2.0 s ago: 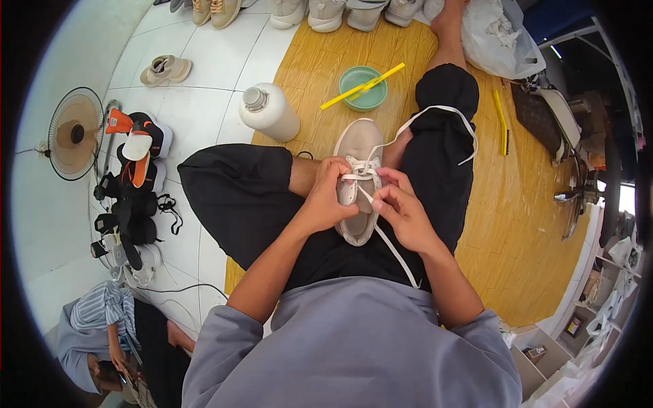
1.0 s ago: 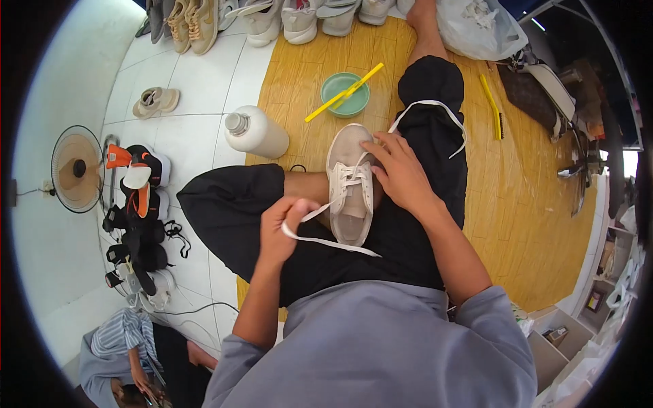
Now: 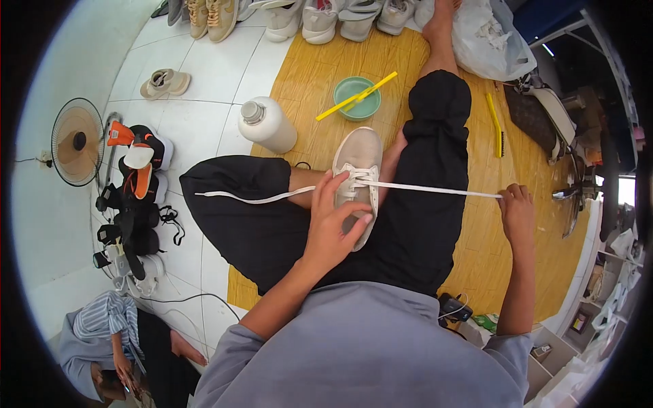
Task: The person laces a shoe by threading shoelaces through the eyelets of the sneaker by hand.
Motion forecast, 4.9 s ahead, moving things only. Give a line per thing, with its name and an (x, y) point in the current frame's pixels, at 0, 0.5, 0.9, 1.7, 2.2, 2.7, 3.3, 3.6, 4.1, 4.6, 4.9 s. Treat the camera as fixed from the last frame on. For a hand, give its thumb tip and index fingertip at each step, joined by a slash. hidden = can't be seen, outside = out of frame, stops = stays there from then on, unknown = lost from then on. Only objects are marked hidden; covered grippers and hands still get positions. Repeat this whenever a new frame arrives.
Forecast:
beige sneaker: (357, 186) (359, 185) (359, 186) (358, 186) (359, 187) (358, 187) (350, 189) (340, 195) (340, 193) (335, 195) (343, 191)
white shoelace: (362, 178) (370, 171) (373, 169) (368, 172) (372, 172) (368, 172) (361, 183) (352, 195) (364, 193) (356, 196) (362, 189)
left hand: (363, 215)/(363, 208) (363, 200)/(365, 188) (363, 198)/(366, 188) (362, 198)/(365, 188) (363, 198)/(366, 188) (365, 198)/(367, 188) (354, 224)/(356, 217) (348, 329)/(355, 319) (314, 374)/(314, 376) (318, 361)/(309, 368) (282, 378)/(287, 383)
right hand: (500, 199)/(502, 193) (412, 199)/(413, 196) (407, 179)/(397, 169) (387, 189)/(383, 185) (384, 189)/(386, 179) (382, 187)/(386, 183) (368, 207)/(380, 199) (362, 207)/(383, 201) (363, 200)/(370, 191) (358, 200)/(358, 188) (367, 192)/(370, 181)

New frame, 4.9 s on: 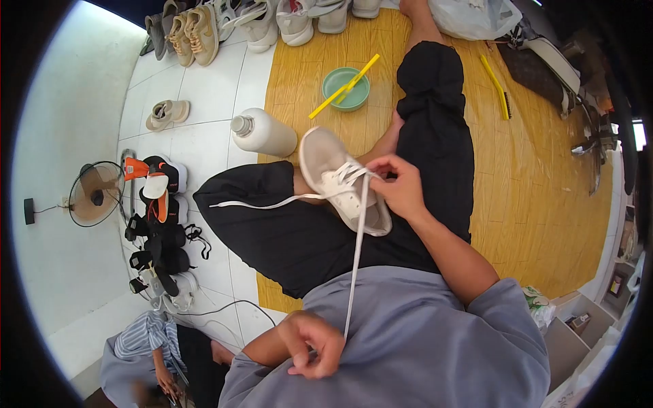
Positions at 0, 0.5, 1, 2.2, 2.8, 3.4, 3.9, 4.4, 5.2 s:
beige sneaker: (344, 182) (351, 170) (351, 175) (356, 175) stops
left hand: (288, 368)/(297, 374) (376, 198)/(367, 183) (364, 196)/(359, 188) (350, 205)/(338, 172) (346, 206)/(335, 204) (344, 204)/(337, 201) (348, 208)/(339, 212) (354, 235)/(339, 241) (157, 212)/(152, 182)
right hand: (368, 178)/(369, 167) (375, 190)/(382, 158) (374, 192)/(375, 169) (375, 197)/(368, 184) (454, 123)/(449, 127) (364, 206)/(364, 194) (370, 204)/(376, 199) (375, 207)/(380, 201) (382, 204)/(391, 201)

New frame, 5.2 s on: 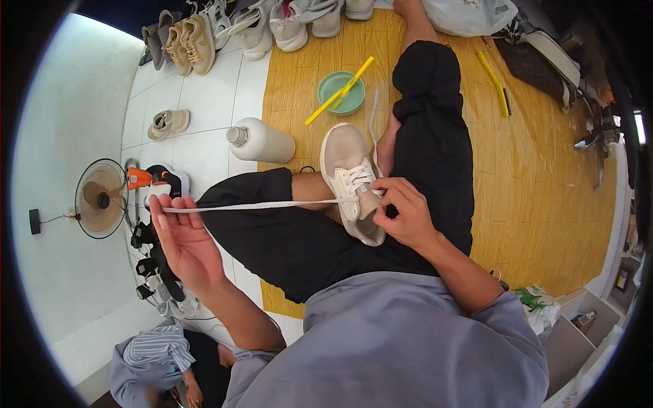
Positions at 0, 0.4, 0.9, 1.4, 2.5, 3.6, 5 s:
left hand: (159, 224)/(153, 195) (183, 206)/(184, 198) (349, 197)/(349, 191) (353, 193)/(354, 188) (354, 203)/(345, 171) (357, 200)/(339, 174) (358, 202)/(346, 181)
right hand: (379, 210)/(388, 206) (379, 209)/(386, 206) (377, 210)/(386, 205) (379, 209)/(387, 206) (366, 204)/(375, 198) (551, 127)/(544, 122) (377, 186)/(370, 178)

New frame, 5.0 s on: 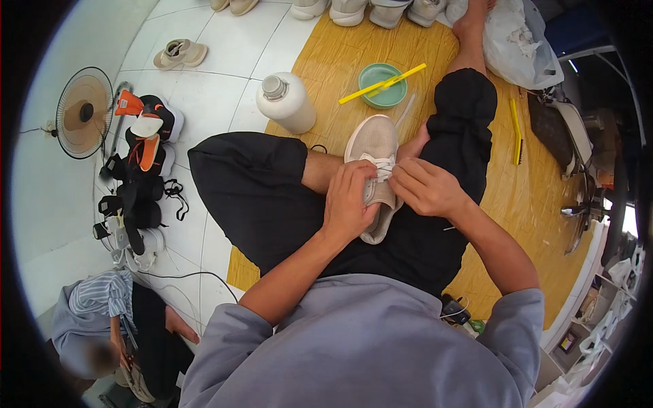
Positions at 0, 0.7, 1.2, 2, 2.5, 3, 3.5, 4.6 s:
beige sneaker: (372, 177) (378, 179) (377, 178) (376, 176) (373, 176) (370, 173) (370, 177) (387, 183)
white shoelace: (380, 168) (386, 172) (383, 168) (380, 166) (375, 165) (374, 162) (373, 166) (393, 180)
left hand: (372, 199)/(371, 175) (371, 200)/(370, 172) (365, 189)/(362, 169) (372, 187)/(374, 178) (366, 183)/(369, 177) (362, 184)/(366, 177) (355, 184)/(359, 178) (362, 201)/(375, 179)
right hand: (402, 190)/(400, 180) (423, 199)/(425, 194) (390, 207)/(397, 202) (393, 210)/(399, 205) (382, 188)/(385, 180) (385, 189)/(389, 186) (400, 191)/(400, 187) (426, 181)/(431, 176)

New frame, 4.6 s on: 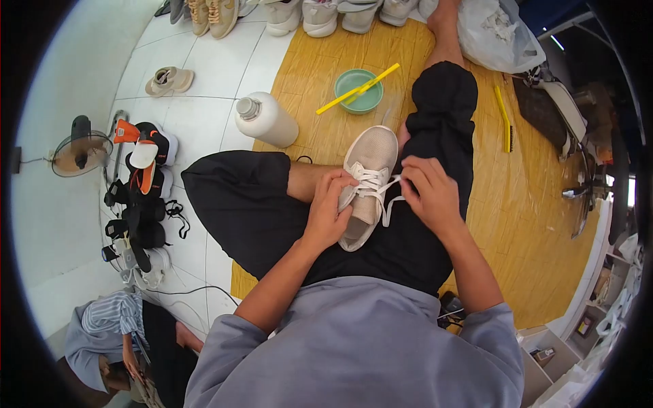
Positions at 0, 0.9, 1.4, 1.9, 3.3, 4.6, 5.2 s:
left hand: (346, 206)/(354, 183) (350, 214)/(364, 193) (347, 211)/(355, 184) (353, 212)/(358, 211) (368, 207)/(363, 194) (346, 231)/(349, 224) (333, 333)/(340, 332)
right hand: (404, 180)/(407, 175) (433, 111)/(428, 103) (387, 217)/(395, 200) (424, 231)/(430, 224) (397, 196)/(405, 189) (366, 214)/(391, 215) (368, 203)/(387, 198)

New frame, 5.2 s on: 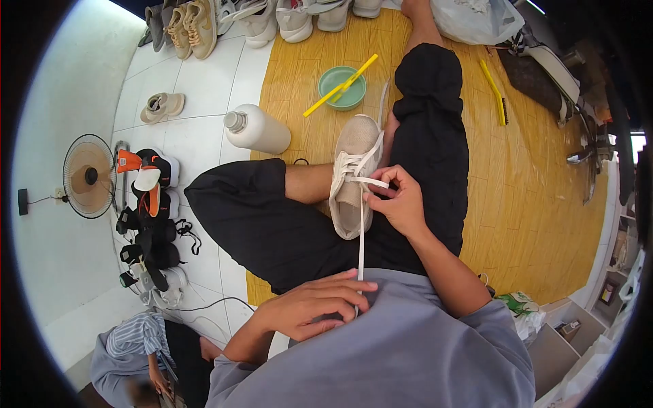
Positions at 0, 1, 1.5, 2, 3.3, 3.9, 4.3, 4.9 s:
beige sneaker: (354, 176) (354, 178) (351, 171) (350, 169) (341, 169) (350, 176) stops
left hand: (341, 326)/(347, 325) (279, 324)/(288, 320) (347, 201)/(327, 158) (345, 198)/(327, 158) (332, 209)/(348, 186) (342, 191)/(348, 176) (340, 191)/(345, 173) (338, 189)/(339, 172)
right hand: (363, 195)/(382, 188) (365, 201)/(377, 184) (373, 194)/(379, 174) (359, 200)/(362, 184) (365, 165)/(369, 162) (517, 138)/(506, 128) (561, 145)/(552, 132) (361, 172)/(364, 165)

